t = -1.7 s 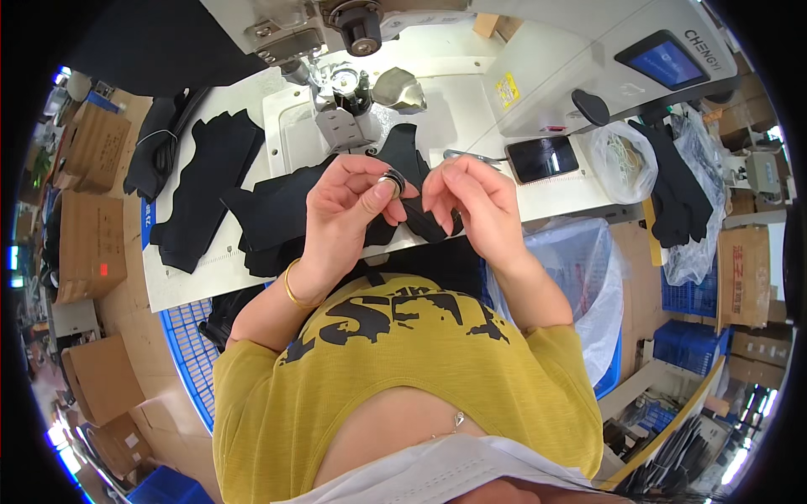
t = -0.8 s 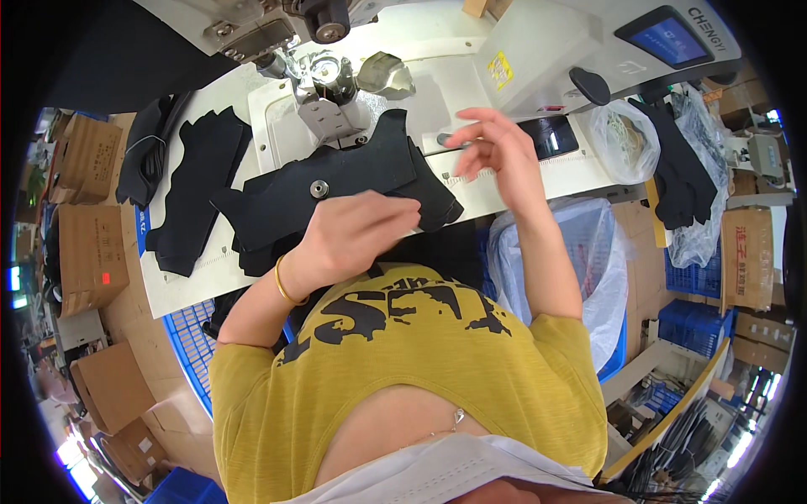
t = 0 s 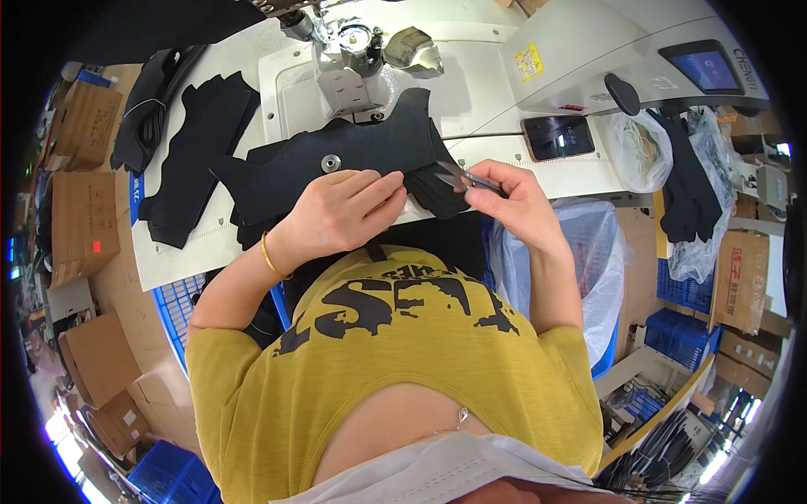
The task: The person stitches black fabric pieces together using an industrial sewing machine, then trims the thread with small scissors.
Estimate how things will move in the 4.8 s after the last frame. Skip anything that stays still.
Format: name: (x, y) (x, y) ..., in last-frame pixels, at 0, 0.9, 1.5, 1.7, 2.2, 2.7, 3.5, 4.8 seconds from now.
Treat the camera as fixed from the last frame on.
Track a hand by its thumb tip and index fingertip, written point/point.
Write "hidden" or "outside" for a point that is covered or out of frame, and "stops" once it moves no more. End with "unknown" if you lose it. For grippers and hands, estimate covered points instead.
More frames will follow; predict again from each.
small thread scissors: (470, 179) (500, 142) stops
round metal bobbin case: hidden (392, 195) hidden hidden hidden (368, 43) (368, 43) hidden
small silver bobbin: (330, 163) (330, 163) (330, 163) (330, 163) (330, 163) (330, 163) (330, 163) outside
left hand: (382, 203)/(395, 191) (387, 214)/(399, 214) (358, 193)/(359, 189) (356, 187)/(358, 182) (239, 19)/(235, 11) outside/(340, 3) outside/(339, 4) (513, 58)/(526, 58)
right hand: (463, 192)/(457, 186) (418, 202)/(398, 193) (356, 34)/(368, 23) (356, 32)/(361, 14) (359, 69)/(351, 52) (387, 27)/(395, 22) (395, 22)/(408, 21) (605, 8)/outside

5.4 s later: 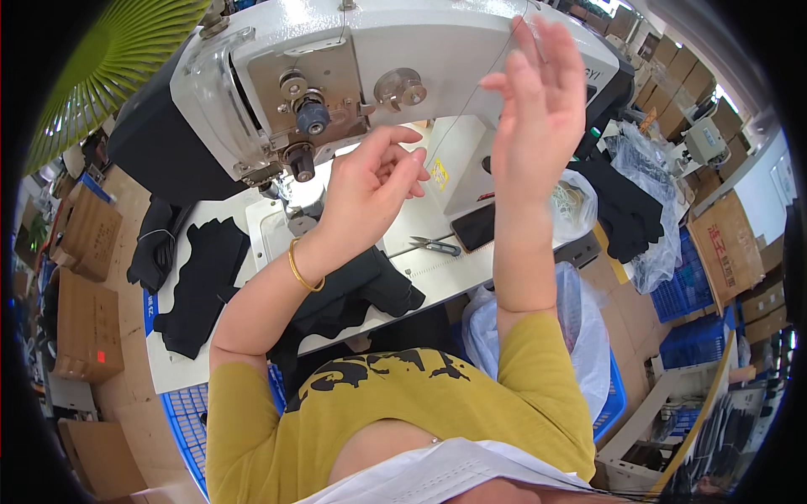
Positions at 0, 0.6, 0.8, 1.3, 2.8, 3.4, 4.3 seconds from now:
left hand: (420, 155)/(417, 144) (377, 220)/(384, 202) (371, 224)/(373, 205) (413, 126)/(431, 116) (411, 120)/(412, 128) (436, 171)/(434, 166) (417, 182)/(413, 177)
right hand: (524, 54)/(545, 22) (416, 122)/(416, 115) (439, 111)/(444, 107) (436, 155)/(431, 148) (434, 92)/(439, 89) (464, 85)/(462, 80) (436, 255)/(431, 242)

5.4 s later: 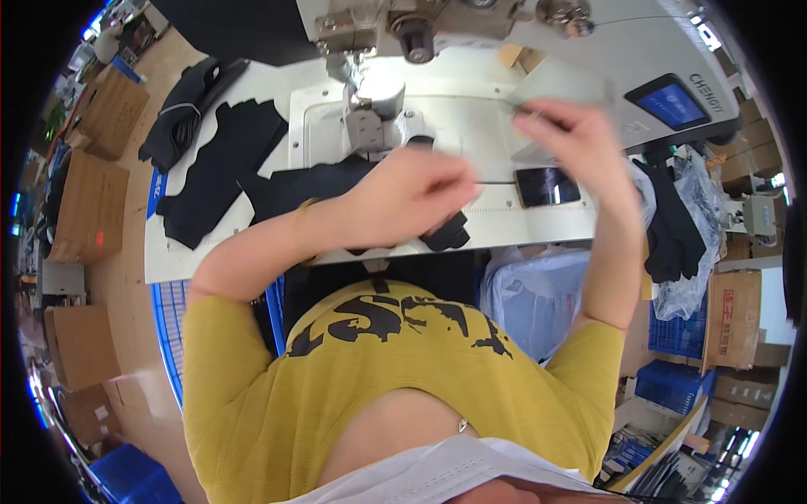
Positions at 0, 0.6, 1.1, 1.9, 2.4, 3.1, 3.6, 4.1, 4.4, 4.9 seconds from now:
small thread scissors: (527, 113) hidden hidden (473, 155) (474, 160) (474, 164) (391, 105) (433, 138) (474, 153) (477, 169)
black fabric piece: (322, 186) (344, 196) (321, 187) (322, 174) (333, 150) (268, 188) (265, 188) (295, 162) (276, 175) (281, 149)
left hand: (461, 201)/(452, 207) (366, 198)/(358, 181) (343, 140)/(342, 132) (349, 96)/(352, 95) (348, 138)/(333, 124) (364, 124)/(354, 126) (348, 119)/(342, 126) (368, 202)/(358, 182) (342, 182)/(355, 139) (341, 177)/(354, 162)
right hand: (515, 126)/(515, 118) (411, 167)/(423, 167) (438, 97)/(447, 75) (370, 141)/(367, 157) (426, 166)/(433, 160) (483, 175)/(489, 172) (386, 125)/(410, 122) (419, 151)/(435, 156) (459, 151)/(475, 142) (379, 166)/(373, 178)

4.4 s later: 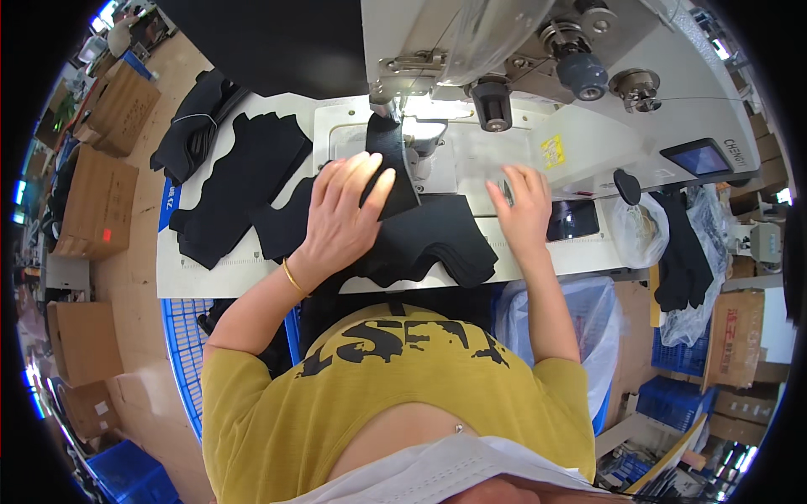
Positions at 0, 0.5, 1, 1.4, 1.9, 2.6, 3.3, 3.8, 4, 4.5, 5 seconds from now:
small thread scissors: (507, 192) (512, 212) stops
black fabric piece: (309, 205) (320, 184) (316, 143) (305, 116) (292, 129) (297, 144) (261, 165) stops
black fabric piece: (403, 231) (403, 231) (403, 231) (403, 231) (403, 231) (403, 231) (354, 166) (357, 158) (369, 147) (353, 118) (344, 109)
left hand: (374, 212)/(392, 172) (377, 212)/(393, 199) (369, 185)/(388, 166) (361, 146)/(383, 128) (363, 124)/(374, 114) (305, 169)/(288, 111) (385, 127)/(389, 124) (379, 122)/(380, 113) (366, 159)/(370, 137) (374, 181)/(388, 166) (367, 138)/(384, 124)
right hand: (489, 184)/(505, 175) (417, 204)/(410, 215) (411, 172)/(402, 184) (408, 160)/(397, 171) (404, 172)/(393, 180) (454, 219)/(473, 203) (409, 166)/(407, 166) (407, 161)/(401, 162) (420, 194)/(408, 203) (403, 160)/(391, 173) (404, 163)/(389, 170)

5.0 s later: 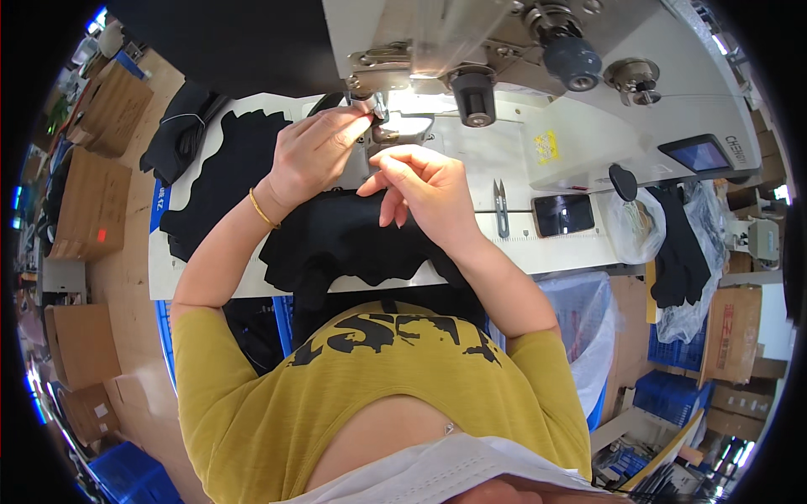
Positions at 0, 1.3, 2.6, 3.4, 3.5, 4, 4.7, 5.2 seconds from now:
black fabric piece: (325, 105) (349, 192) (330, 124) (360, 119) (353, 119) (295, 129) (237, 172) (237, 172)
black fabric piece: (353, 231) (353, 231) (353, 231) (353, 231) (353, 231) (353, 231) (345, 183) (341, 151)
left hand: (349, 134)/(366, 119) (366, 125)/(363, 131) (346, 167)/(368, 147) (342, 127)/(360, 109) (335, 122)/(348, 98) (277, 84)/(269, 89) (367, 142)/(368, 142) (358, 118)/(358, 113)
right hand: (387, 159)/(373, 166) (389, 181)/(387, 180) (388, 152)/(379, 171) (405, 170)/(399, 177) (419, 187)/(425, 181) (435, 225)/(460, 203) (392, 183)/(387, 191) (388, 155)/(376, 167)

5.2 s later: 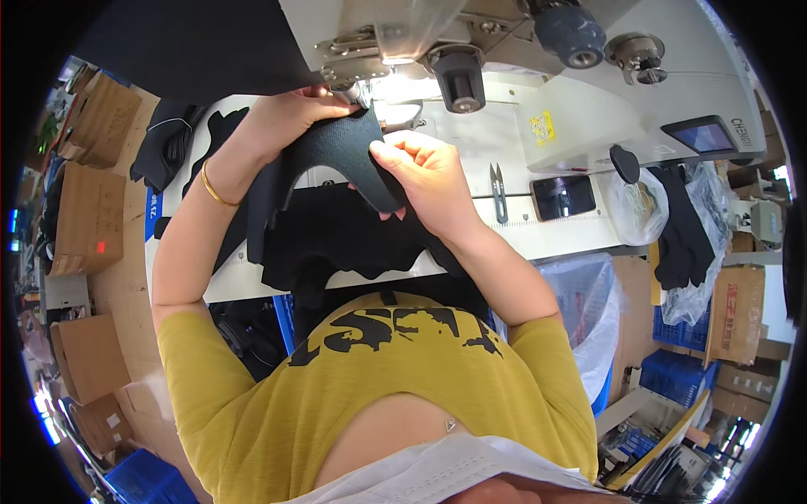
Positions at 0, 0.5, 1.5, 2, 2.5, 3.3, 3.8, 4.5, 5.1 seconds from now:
black fabric piece: (330, 145) (320, 119) (346, 103) (316, 179) (333, 191) (334, 186) (326, 141) (307, 103) (290, 124)
left hand: (347, 110)/(346, 104) (350, 191)/(368, 171) (332, 109)/(336, 90) (309, 163)/(295, 101) (356, 112)/(357, 109) (347, 110)/(348, 113) (342, 188)/(367, 169) (324, 123)/(355, 103) (270, 90)/(265, 96)
right hand: (378, 146)/(366, 159) (385, 173)/(375, 191) (372, 157)/(360, 168) (344, 247)/(329, 231) (362, 165)/(359, 169) (366, 160)/(366, 173) (389, 165)/(379, 193) (377, 151)/(368, 166) (429, 213)/(448, 191)

